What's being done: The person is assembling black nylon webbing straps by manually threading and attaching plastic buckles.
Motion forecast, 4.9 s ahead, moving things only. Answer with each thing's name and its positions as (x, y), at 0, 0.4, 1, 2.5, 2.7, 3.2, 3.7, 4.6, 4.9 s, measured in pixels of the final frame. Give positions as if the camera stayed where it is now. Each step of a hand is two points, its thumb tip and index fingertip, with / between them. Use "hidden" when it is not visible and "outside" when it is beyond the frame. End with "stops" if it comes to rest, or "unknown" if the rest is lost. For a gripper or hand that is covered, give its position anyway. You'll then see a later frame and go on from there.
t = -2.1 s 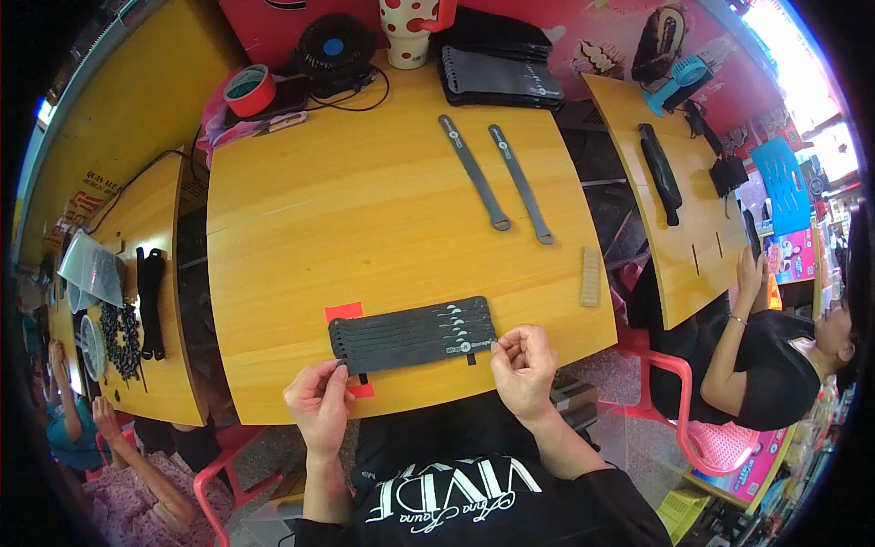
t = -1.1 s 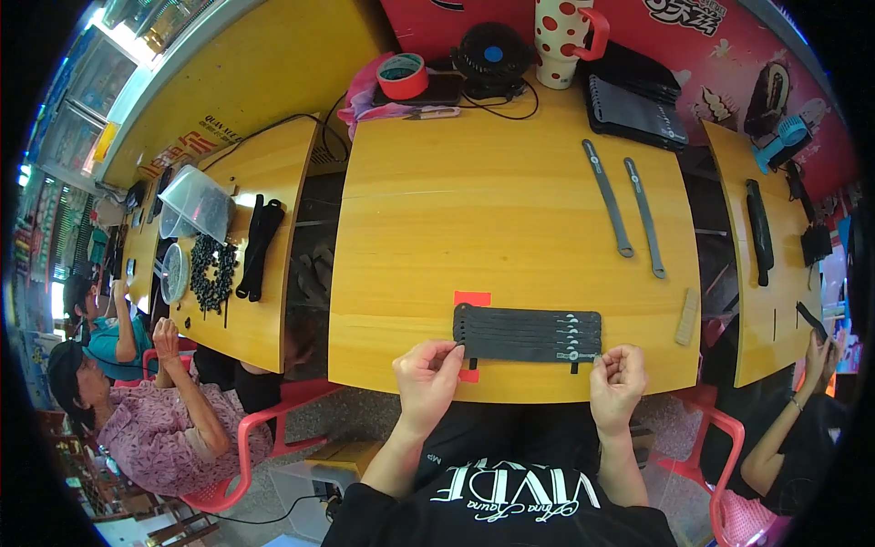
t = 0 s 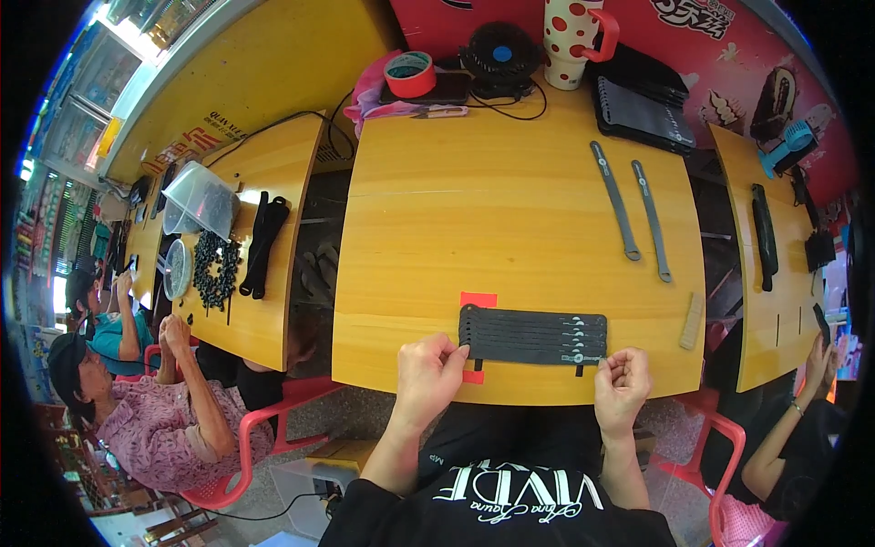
black strap with white logo: (617, 200) (617, 200) (617, 200) (619, 203) (539, 286) (557, 457) (544, 393) (538, 368) (538, 368)
left hand: (464, 347)/(454, 357) (464, 349)/(453, 355) (457, 343)/(445, 347) (535, 332)/(538, 317) (533, 328)/(557, 324) (512, 457)/(520, 453) (478, 384)/(482, 378) (460, 361)/(458, 349) (461, 360)/(459, 350)
right hand: (603, 363)/(613, 360) (606, 363)/(616, 361) (603, 353)/(613, 355) (622, 249)/(625, 240) (550, 343)/(554, 341) (584, 435)/(583, 437) (607, 387)/(607, 378) (597, 374)/(608, 364) (597, 371)/(608, 365)

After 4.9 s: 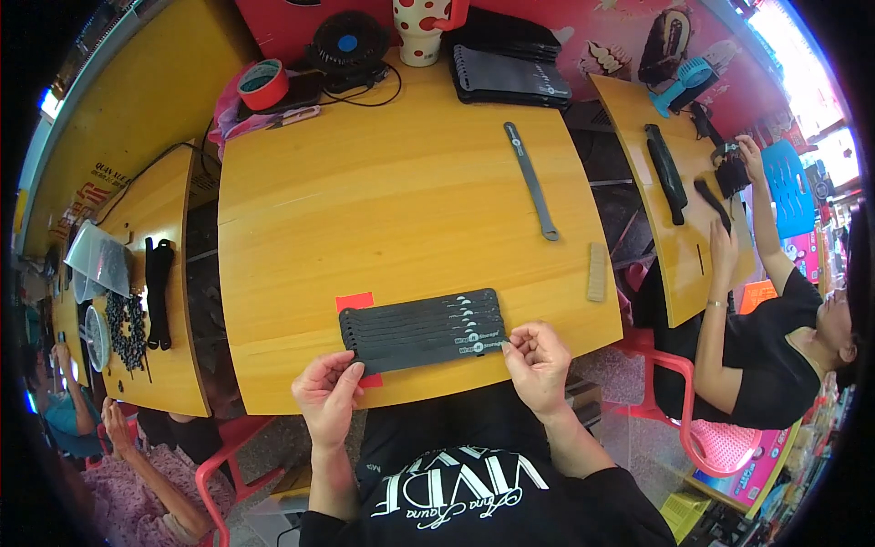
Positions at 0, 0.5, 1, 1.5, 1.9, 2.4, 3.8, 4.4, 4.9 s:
right hand: (505, 345)/(514, 337) (503, 343)/(513, 335) (504, 343)/(514, 333) (503, 342)/(512, 334) (503, 341)/(513, 333) (502, 340)/(511, 334) (510, 338)/(520, 333) (510, 339)/(520, 332) (502, 327)/(516, 324)

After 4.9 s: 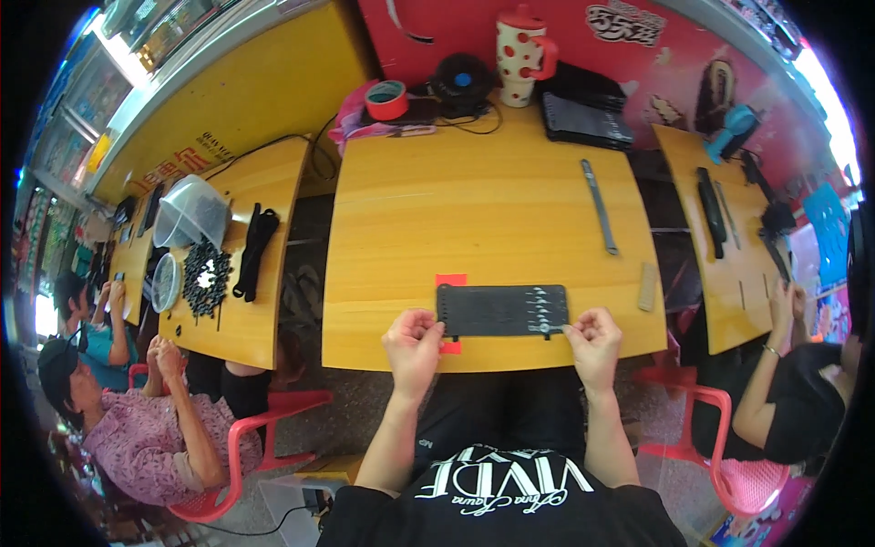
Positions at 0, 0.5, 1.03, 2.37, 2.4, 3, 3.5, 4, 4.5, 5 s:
black strap with white logo: (600, 206) (600, 206) (600, 206) (615, 227) (614, 231) (565, 432) (519, 382) (507, 337) stops
left hand: (440, 325)/(436, 319) (452, 342)/(444, 328) (460, 345)/(446, 323) (525, 397)/(524, 385) (530, 396)/(528, 383) (532, 425)/(542, 422) (459, 371)/(460, 369) (440, 332)/(442, 333) stops
right hand: (567, 328)/(580, 325) (566, 322)/(577, 322) (567, 313)/(578, 312) (612, 260)/(614, 263) (616, 264)/(617, 267) (583, 427)/(602, 387) (574, 379)/(575, 374) (565, 338)/(565, 326) (565, 338)/(571, 336) (566, 339)/(572, 337)

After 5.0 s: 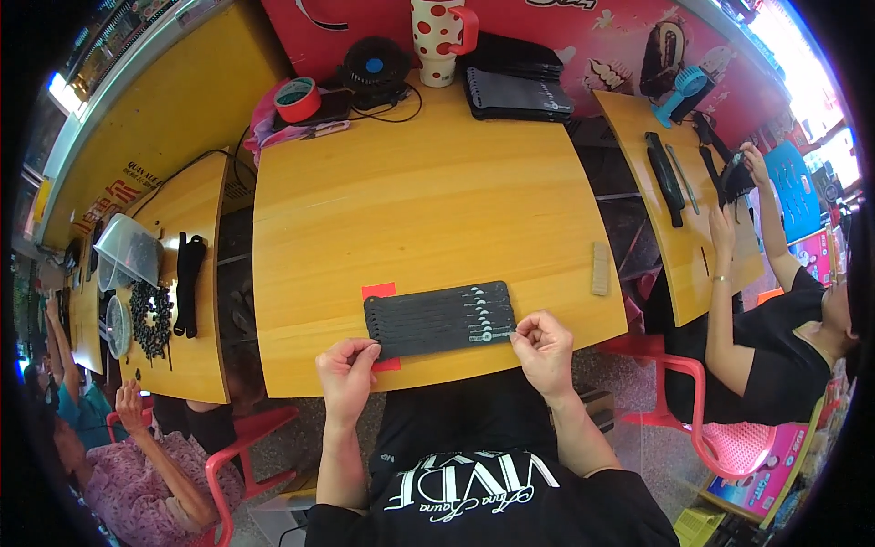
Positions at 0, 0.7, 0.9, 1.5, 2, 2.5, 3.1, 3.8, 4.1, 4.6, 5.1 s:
black strap with white logo: (446, 345) (445, 345) (445, 345) (447, 344) (445, 344) (445, 345) (446, 346) (452, 345) (450, 345) (441, 348) (445, 371)
left hand: (375, 347)/(377, 347) (377, 350)/(378, 345) (381, 349)/(379, 348) (380, 347)/(376, 350) (382, 352)/(376, 351) (383, 356)/(375, 350) (384, 356)/(378, 348) (391, 365)/(391, 361) (394, 370)/(393, 367) (421, 407)/(416, 396) (405, 374)/(397, 339)
right hand: (513, 334)/(519, 332) (515, 332)/(523, 331) (516, 331)/(524, 331) (516, 331)/(525, 331) (516, 331)/(525, 332) (517, 331)/(525, 332) (517, 332)/(525, 334) (513, 331)/(521, 332) (515, 330)/(523, 331) (514, 326)/(514, 322) (446, 361)/(439, 359)

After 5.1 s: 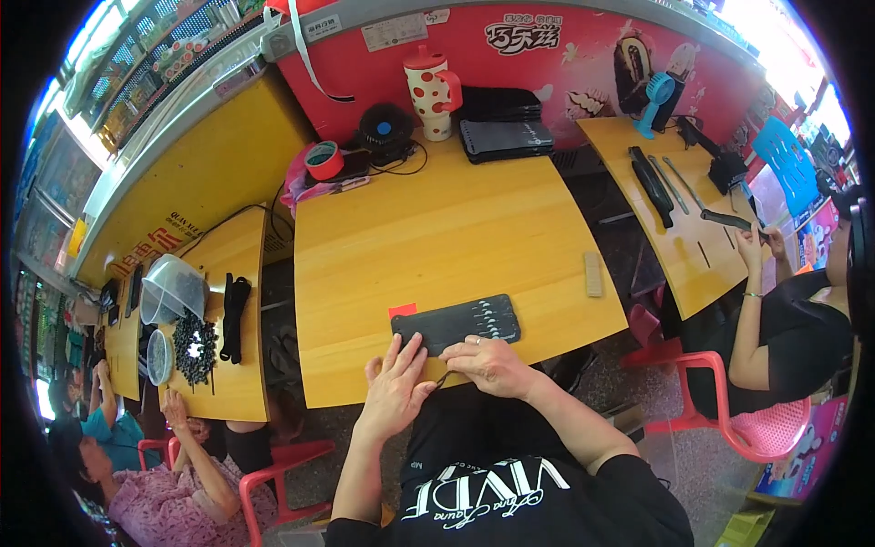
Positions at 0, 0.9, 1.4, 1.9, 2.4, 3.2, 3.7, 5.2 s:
black strap with white logo: (458, 369) (482, 417) (471, 369) (470, 359) stops
left hand: (427, 381)/(419, 351) (478, 428)/(478, 415) (417, 384)/(417, 377) (413, 377)/(412, 371) (408, 376)/(406, 369) (404, 376)/(402, 369) (411, 371)/(404, 368) (407, 370)/(393, 366)
right hand: (463, 369)/(456, 366) (496, 418)/(494, 410) (530, 357)/(523, 354) (530, 348)/(530, 345) stops

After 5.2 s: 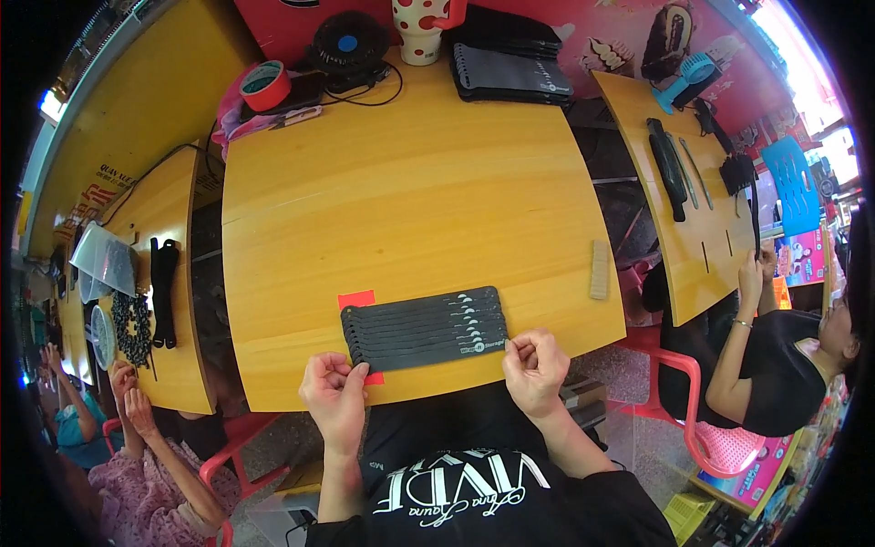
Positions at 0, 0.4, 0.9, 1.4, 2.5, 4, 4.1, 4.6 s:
bundle of overlapping black straps: (424, 330) (424, 330) (424, 330) (424, 330) (424, 337) (403, 399) (400, 408) (328, 520)
left hand: (363, 366)/(346, 362) (354, 370)/(343, 362) (412, 327)/(390, 274) (384, 317)/(347, 269) (463, 320)/(451, 282) (403, 380)/(406, 385) (394, 389)/(395, 396) (319, 450)/(296, 436)
right hand: (511, 343)/(520, 348) (529, 330)/(540, 329) (395, 303)/(403, 265) (459, 275)/(469, 241) (518, 296)/(521, 276) (449, 414)/(441, 405) (440, 425)/(432, 415) (378, 526)/(357, 531)

